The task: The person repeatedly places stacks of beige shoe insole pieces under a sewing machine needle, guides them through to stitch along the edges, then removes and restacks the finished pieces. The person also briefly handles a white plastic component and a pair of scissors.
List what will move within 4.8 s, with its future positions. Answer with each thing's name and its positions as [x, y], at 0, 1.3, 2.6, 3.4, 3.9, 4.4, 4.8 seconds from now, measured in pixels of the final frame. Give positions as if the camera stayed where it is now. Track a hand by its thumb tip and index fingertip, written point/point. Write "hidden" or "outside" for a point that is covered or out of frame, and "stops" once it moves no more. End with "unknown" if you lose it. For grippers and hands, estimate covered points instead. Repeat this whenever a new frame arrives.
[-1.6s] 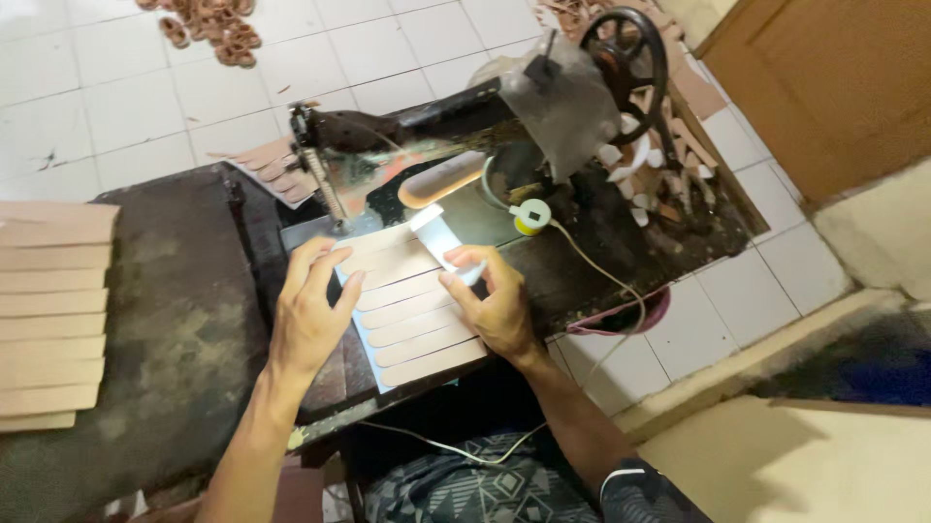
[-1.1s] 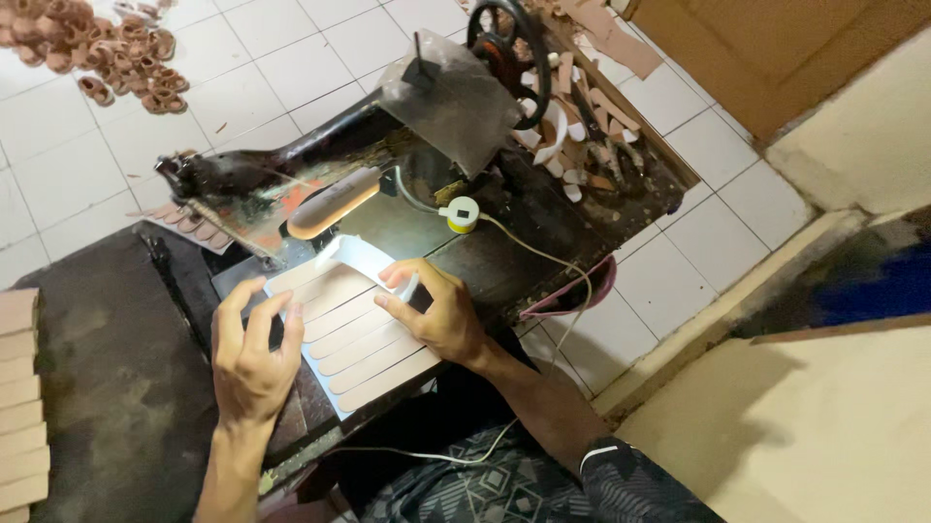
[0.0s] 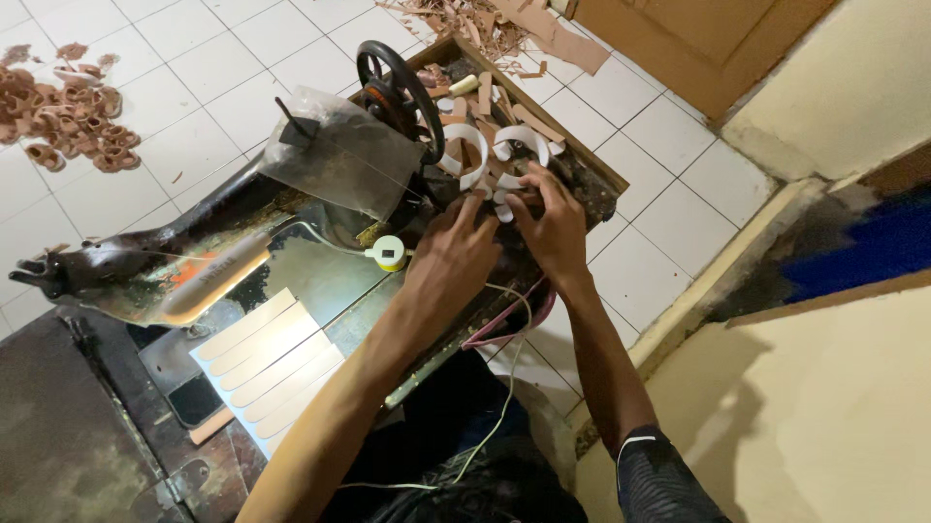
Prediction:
sheet of beige strips with blue-white edging: [272, 370] [272, 370] [272, 370] [235, 426] [246, 419] [247, 409] [239, 404]
large scissors with wrapped handles: [553, 156] [553, 156] [569, 174] [375, 344] [526, 192] stops
curled white strip: [522, 141] hidden [484, 101] stops
left hand: [490, 259]/[487, 248] [526, 129]/[520, 88] [562, 171]/[566, 124] [167, 409]/[112, 402] [172, 403]/[135, 399] [167, 395]/[137, 392] [155, 383]/[118, 379]
right hand: [509, 199]/[525, 181] [551, 172]/[566, 147] [567, 183]/[577, 158] [363, 395]/[350, 363] [503, 229]/[522, 210] [270, 371]/[255, 353] [192, 393]/[170, 364]

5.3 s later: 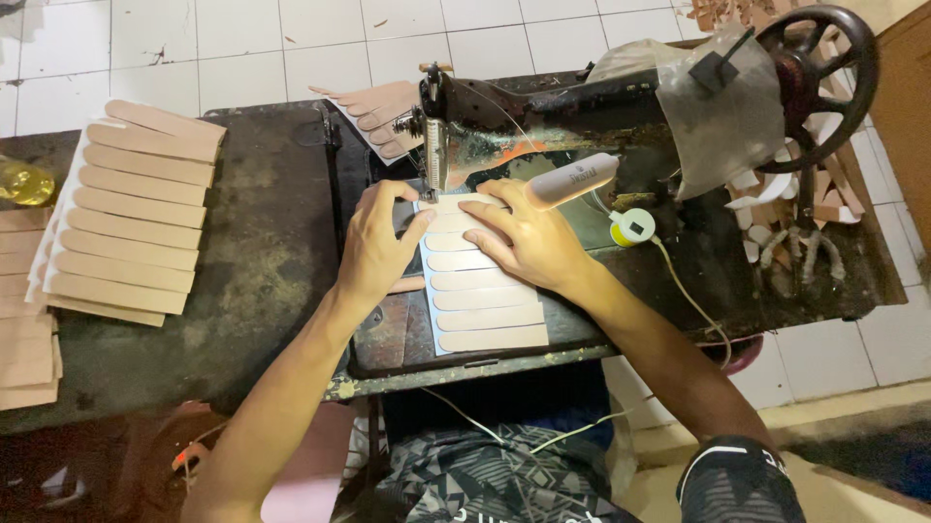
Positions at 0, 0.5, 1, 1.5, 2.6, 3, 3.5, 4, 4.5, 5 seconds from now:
large scissors with wrapped handles: [804, 232] [804, 232] [804, 232] [804, 232] [886, 257] [809, 397] [589, 268] stops
left hand: [429, 216]/[407, 198] [434, 219]/[412, 200] [432, 227]/[421, 209] [531, 279]/[531, 271] outside/[911, 228] [889, 407]/[837, 382] [589, 266]/[593, 233] [409, 139]/[367, 114] [420, 219]/[413, 195] [432, 233]/[427, 210]
right hand: [470, 239]/[465, 207] [473, 241]/[470, 209] [500, 261]/[502, 247] [801, 305]/[788, 300] [883, 295]/outside outside [594, 316]/[607, 289] [587, 287]/[608, 250] [499, 203]/[494, 190] [500, 168]/[500, 170]

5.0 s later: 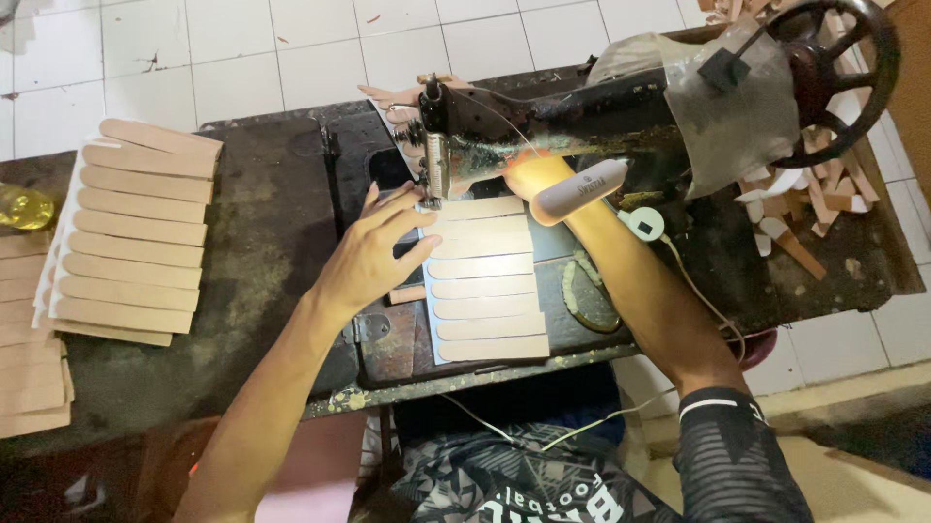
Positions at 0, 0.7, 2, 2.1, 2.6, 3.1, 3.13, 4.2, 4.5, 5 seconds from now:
sheet of beige strips with brown backing: [399, 116] [399, 116] hidden hidden [442, 79] [400, 57] [393, 50] [895, 384] [813, 374] [789, 380]
large scissors with wrapped handles: [589, 276] [589, 276] [599, 264] [603, 274] [532, 247] [561, 254] [558, 250] [800, 245] [853, 245] [821, 266]
left hand: [436, 246]/[430, 223] [445, 245]/[433, 219] [403, 186]/[397, 173] [400, 150]/[379, 131] [433, 109]/[395, 70] [372, 85]/[323, 57] [360, 89]/[311, 59] [869, 360]/outside [831, 336]/[850, 313] [816, 352]/[820, 285]
right hand: [502, 172]/[502, 174] [475, 187]/[491, 202] [569, 295]/[579, 246] [592, 309]/[608, 256] [507, 264]/[537, 230] [530, 276]/[566, 243] [530, 273]/[566, 242] outside/[889, 290] [805, 260]/[851, 247] [837, 144]/[853, 138]

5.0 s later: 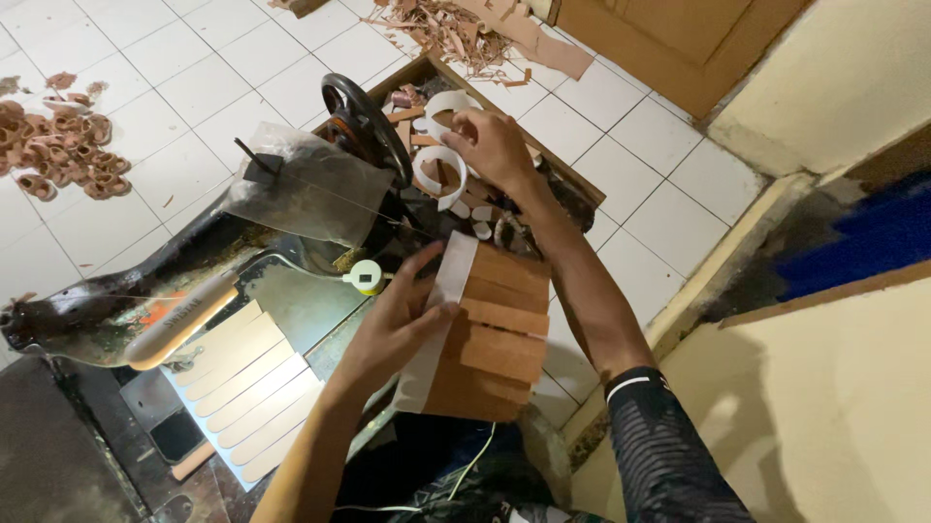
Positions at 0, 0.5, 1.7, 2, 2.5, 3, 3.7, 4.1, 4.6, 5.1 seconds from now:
sheet of beige strips with brown backing: [477, 331] [404, 377] [283, 456] stops
curled white strip: [451, 110] [482, 59] [228, 429] [228, 425] [249, 399] [515, 197] [475, 119] stops
curled white strip: [439, 173] [439, 173] [439, 173] [439, 173] [439, 173] [439, 173] [482, 144] [489, 222] [226, 458] [208, 436]
left hand: [452, 306]/[443, 253] [381, 350]/[401, 313] [130, 493]/[116, 463] [129, 500]/[110, 464] [144, 463]/[141, 429] [390, 344]/[390, 326] [480, 165]/[483, 152] [458, 221]/[477, 202] [177, 498]/[180, 442] [101, 500]/[131, 485]
right hand: [446, 139]/[457, 129] [472, 78]/[488, 90] [278, 369]/[290, 370] [286, 365]/[295, 366] [335, 335]/[341, 336] [519, 203]/[520, 191] [490, 156]/[494, 147] [540, 154]/[527, 157] [251, 424]/[247, 407] [275, 393]/[275, 382]

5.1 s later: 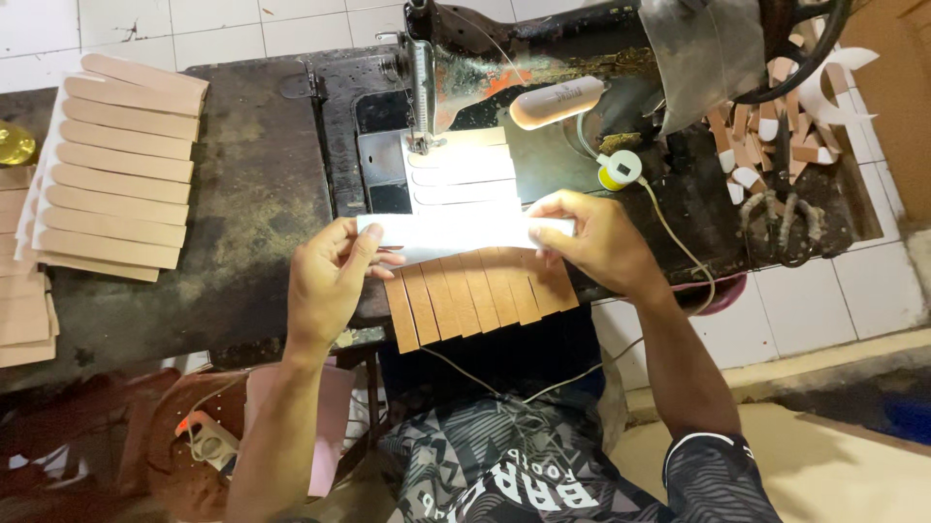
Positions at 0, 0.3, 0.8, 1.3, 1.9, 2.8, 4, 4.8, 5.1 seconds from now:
sheet of beige strips with brown backing: [477, 283] [477, 283] [477, 283] [477, 283] [477, 283] [509, 300] [463, 294] [481, 272] [481, 272]
curled white strip: [465, 232] [473, 225] [469, 232] [468, 234] [463, 237] [508, 257] [357, 321] [530, 272] [499, 236]
left hand: [376, 230]/[390, 232] [377, 239]/[382, 242] [371, 249]/[372, 247] [373, 250]/[370, 247] [368, 252]/[367, 250] [502, 297]/[489, 222] [334, 347]/[344, 358] [454, 256]/[459, 221] [425, 224]/[428, 226]
right hand: [534, 232]/[529, 222] [552, 213]/[552, 196] [553, 214]/[556, 195] [551, 217]/[557, 196] [553, 215]/[559, 198] [588, 232]/[595, 225] [445, 223]/[444, 183] [515, 224]/[517, 236] [498, 231]/[497, 237]

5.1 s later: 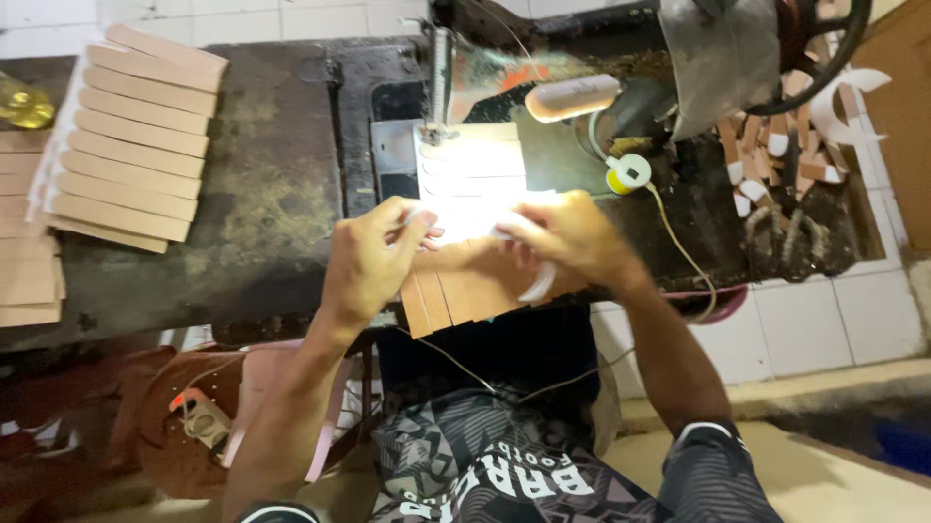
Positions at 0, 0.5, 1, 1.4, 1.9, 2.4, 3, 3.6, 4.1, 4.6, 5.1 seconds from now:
sheet of beige strips with brown backing: [483, 273] [483, 273] [483, 273] [483, 273] [483, 273] [483, 273] [483, 266] [483, 270] [444, 263] [116, 201] outside
curled white strip: [502, 232] [470, 215] [475, 215] [473, 215] [472, 220] [471, 223] [476, 222] [474, 226] [417, 184] hidden hidden
left hand: [430, 214]/[433, 216] [381, 235]/[384, 237] [383, 239]/[380, 239] [384, 241]/[382, 238] [386, 244]/[381, 247] [391, 244]/[380, 251] [478, 269]/[472, 222] [439, 289]/[406, 237] [447, 273]/[451, 244] [18, 191]/[39, 199] outside
right hand: [502, 226]/[501, 233] [543, 196]/[543, 198] [547, 200]/[547, 200] [545, 196]/[546, 199] [552, 195]/[554, 197] [559, 203]/[565, 203] [497, 268]/[501, 217] [493, 325]/[539, 223] [484, 315]/[474, 231] [451, 228]/[451, 190] [420, 235]/[415, 194]

